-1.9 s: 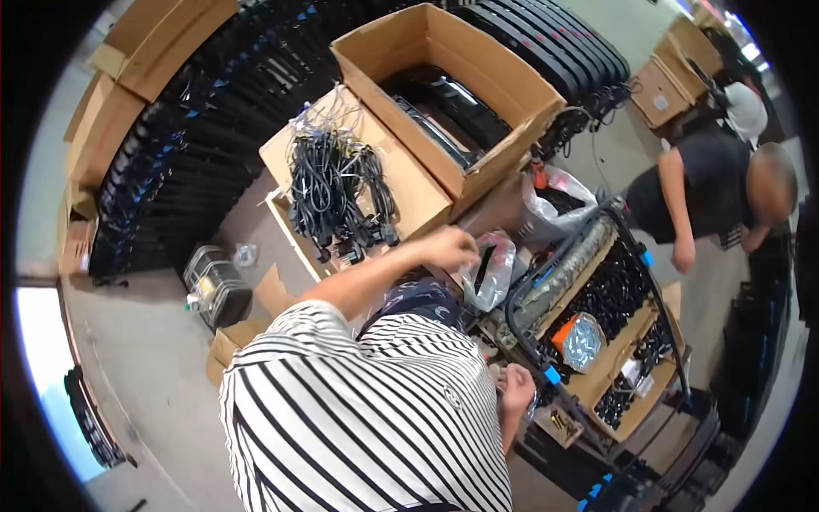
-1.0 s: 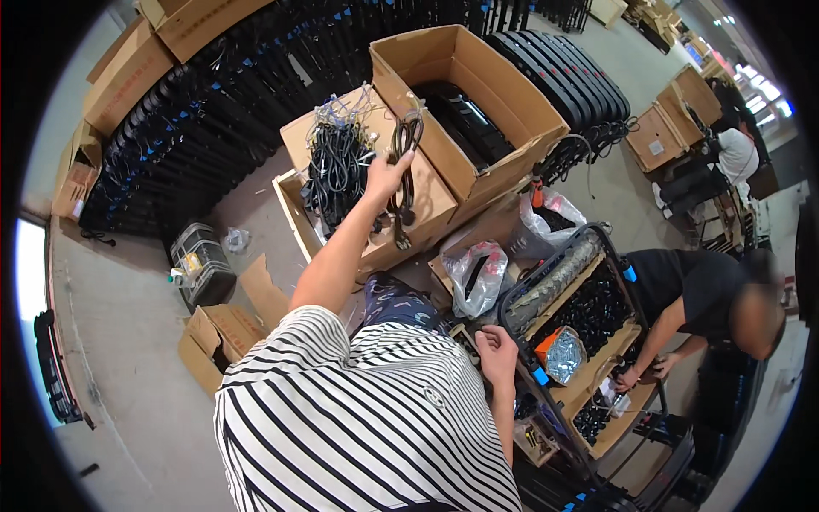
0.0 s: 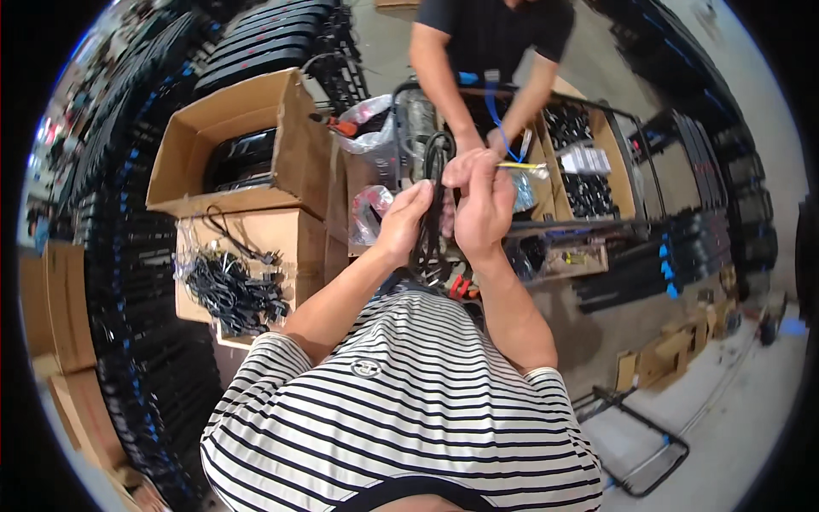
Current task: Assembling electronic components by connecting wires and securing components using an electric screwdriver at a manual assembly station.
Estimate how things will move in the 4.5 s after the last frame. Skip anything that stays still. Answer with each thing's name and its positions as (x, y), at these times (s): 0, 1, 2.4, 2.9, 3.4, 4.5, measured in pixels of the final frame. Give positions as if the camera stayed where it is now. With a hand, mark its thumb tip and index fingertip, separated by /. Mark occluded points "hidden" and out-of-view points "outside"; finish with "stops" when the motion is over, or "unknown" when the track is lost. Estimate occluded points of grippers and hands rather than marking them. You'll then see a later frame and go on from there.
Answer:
black power cord: (435, 192) (596, 353) (556, 364) (457, 297) (424, 256) (432, 259)
black metal frame with blue clips: (525, 160) (525, 160) (525, 160) (525, 160) (514, 175) (508, 176)
left hand: (425, 178)/(441, 201) (613, 344)/(625, 327) (566, 359)/(572, 352) (460, 287)/(460, 287) (423, 238)/(425, 226) (434, 246)/(437, 232)
right hand: (483, 148)/(466, 176) (609, 347)/(583, 363) (564, 357)/(558, 359) (467, 296)/(462, 300) (436, 243)/(432, 249) (440, 247)/(434, 248)

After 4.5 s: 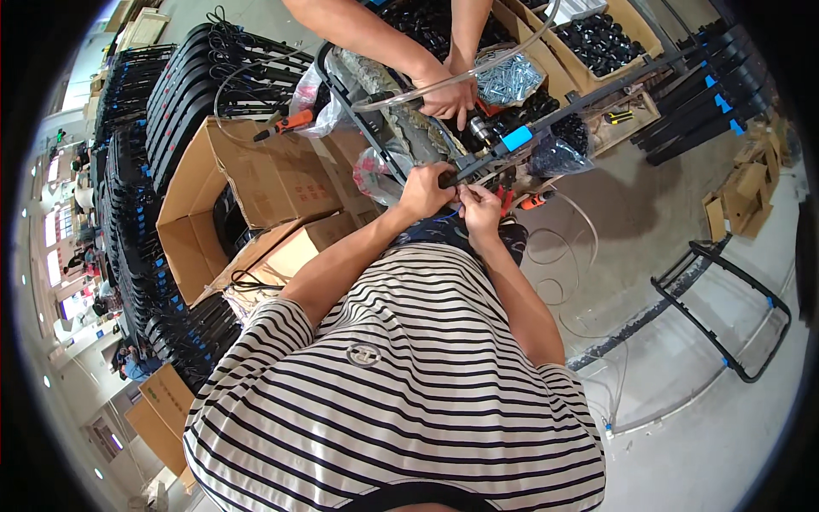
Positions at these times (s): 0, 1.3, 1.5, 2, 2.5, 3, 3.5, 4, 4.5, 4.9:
black power cord: (461, 205) (471, 204) (464, 189) (426, 167) (431, 173) (433, 161) (449, 170) (472, 208) (477, 207) (466, 204)
left hand: (455, 192)/(450, 174) (407, 133)/(409, 132) (389, 108)/(392, 106) (359, 98)/(362, 99) (372, 84)/(372, 86) (387, 82)/(384, 83) (388, 87)/(381, 91) (412, 170)/(411, 172) (461, 189)/(470, 189) (456, 191)/(465, 192)
right hand: (462, 188)/(457, 192) (486, 233)/(489, 230) (479, 211)/(485, 204) (518, 250)/(525, 240) (469, 208)/(488, 179) (482, 207)/(483, 188) (486, 219)/(493, 211) (477, 215)/(490, 209) (507, 193)/(507, 187) (562, 139)/(559, 133)

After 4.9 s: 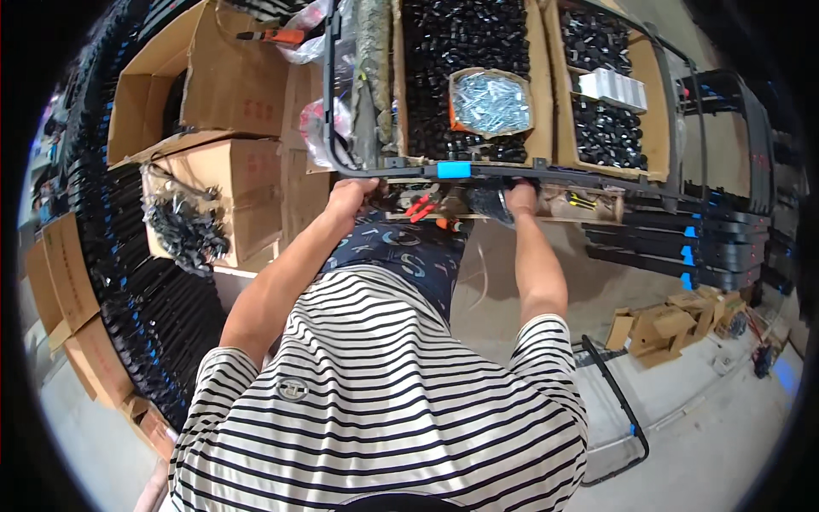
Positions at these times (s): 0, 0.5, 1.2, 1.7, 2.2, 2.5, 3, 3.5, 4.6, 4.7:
small black cord clip: hidden hidden (392, 184) (385, 187) (390, 189) (383, 197) (385, 202) (382, 213) stops
left hand: (377, 178)/(385, 183) (373, 181)/(382, 183) (372, 187)/(380, 190) (376, 187)/(379, 191) (380, 188)/(383, 191) (379, 189)/(382, 188) (379, 197)/(377, 195) (379, 192)/(383, 202) (375, 210)/(374, 202) (374, 210)/(373, 201)
right hand: (515, 186)/(515, 178) (523, 185)/(525, 182) (392, 191)/(389, 185) (386, 189)/(389, 184) (392, 189)/(397, 185) (380, 198)/(386, 192) (382, 205)/(387, 205) (385, 220)/(387, 222) stops

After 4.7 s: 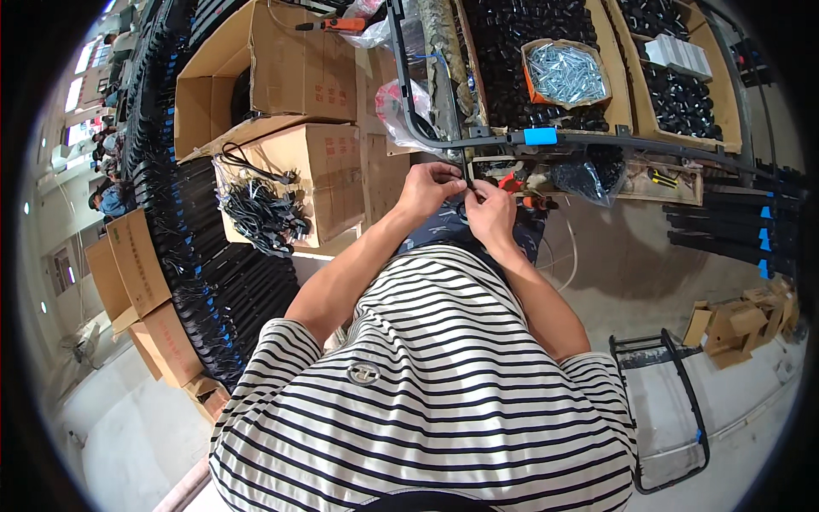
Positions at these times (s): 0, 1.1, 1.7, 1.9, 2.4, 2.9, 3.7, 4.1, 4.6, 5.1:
black power cord: (468, 173) (467, 166) (451, 168) (450, 173) (444, 169) (437, 169) (430, 112) stops
red-handled pliers: (511, 182) (504, 181) (498, 242) (477, 235) (492, 226) (478, 226) (474, 208) (468, 195) (495, 190) (490, 190)
small black cord clip: (468, 184) (447, 184) (455, 184) (461, 190) (467, 189) (466, 188) hidden hidden hidden hidden
black metal frame with blue clips: (573, 59) (573, 59) (573, 59) (573, 59) (573, 59) (573, 59) (557, 67) (572, 69) (579, 65) (581, 51)
left hand: (460, 184)/(458, 176) (446, 188)/(451, 190) (448, 181)/(458, 181) (454, 182)/(463, 180) (460, 183)/(469, 180) (462, 182)/(472, 180) (443, 152)/(445, 139) (455, 156)/(455, 144) (465, 151)/(453, 143) (461, 160)/(455, 141)
right hand: (469, 189)/(473, 193) (498, 183)/(512, 182) (476, 247)/(473, 241) (466, 250)/(465, 243) (489, 249)/(502, 238) (482, 249)/(499, 230) (470, 242)/(498, 216) (467, 222)/(498, 195) (491, 217)/(489, 190) (493, 216)/(477, 199)

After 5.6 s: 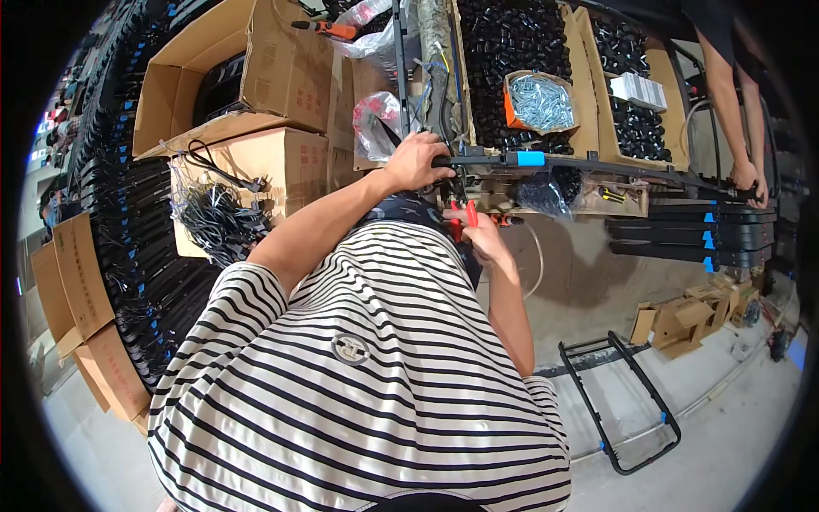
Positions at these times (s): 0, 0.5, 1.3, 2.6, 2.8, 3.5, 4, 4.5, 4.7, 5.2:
red-handled pliers: (462, 211) (460, 213) (463, 217) (480, 210) stops
black vented plastic cover: (220, 82) (220, 82) (220, 82) (242, 79) (209, 71) (422, 63) (424, 70) (434, 66) stops
orange power screwdriver: (502, 220) (502, 220) (502, 220) hidden hidden (509, 233) (540, 265) (542, 269) (543, 280) (549, 288)
left hand: (452, 174)/(445, 156) (451, 175)/(446, 158) (452, 171)/(447, 156) (251, 78)/(249, 82) (203, 74)/(207, 75) (423, 43)/(416, 42) (459, 64)/(451, 62) (388, 76)/(385, 73) (398, 147)/(397, 143) (413, 162)/(411, 157)
right hand: (466, 234)/(449, 216) (464, 239)/(443, 216) (461, 240)/(447, 221) (472, 273)/(474, 275) (490, 257)/(491, 257) (505, 227)/(509, 230) (558, 263)/(545, 255) (548, 258)/(543, 256) (553, 274)/(547, 273) (558, 277)/(553, 280)

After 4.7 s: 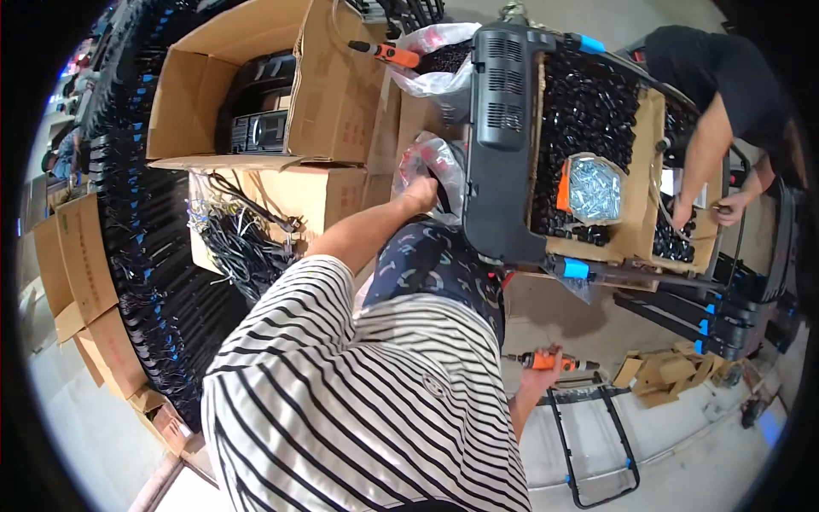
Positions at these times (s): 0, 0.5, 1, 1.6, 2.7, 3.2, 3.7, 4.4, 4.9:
black vented plastic cover: (502, 141) (502, 141) (502, 141) (502, 141) (502, 141) (502, 141) (511, 132) (523, 146) (523, 140)
orange power screwdriver: (550, 362) (555, 370) (561, 357) (577, 339) (590, 265) (586, 227) (590, 182) (570, 134) (535, 118)
small black screws: hidden hidden (441, 184) (433, 186) (462, 215) (463, 193) (447, 182) hidden hidden
left hand: (439, 193)/(438, 186) (449, 206)/(448, 199) (445, 176)/(446, 181) (436, 174)/(439, 182) (469, 201)/(477, 215) (466, 170)/(468, 197) (459, 156)/(460, 189) (494, 168)/(467, 169) (494, 171)/(468, 171)
right hand: (559, 355)/(555, 353) (563, 356)/(558, 357) (569, 343)/(565, 345) (583, 328)/(582, 326) (601, 267)/(595, 231) (609, 212)/(592, 187) (609, 161)/(587, 146) (547, 94)/(551, 90) (499, 84)/(508, 80)

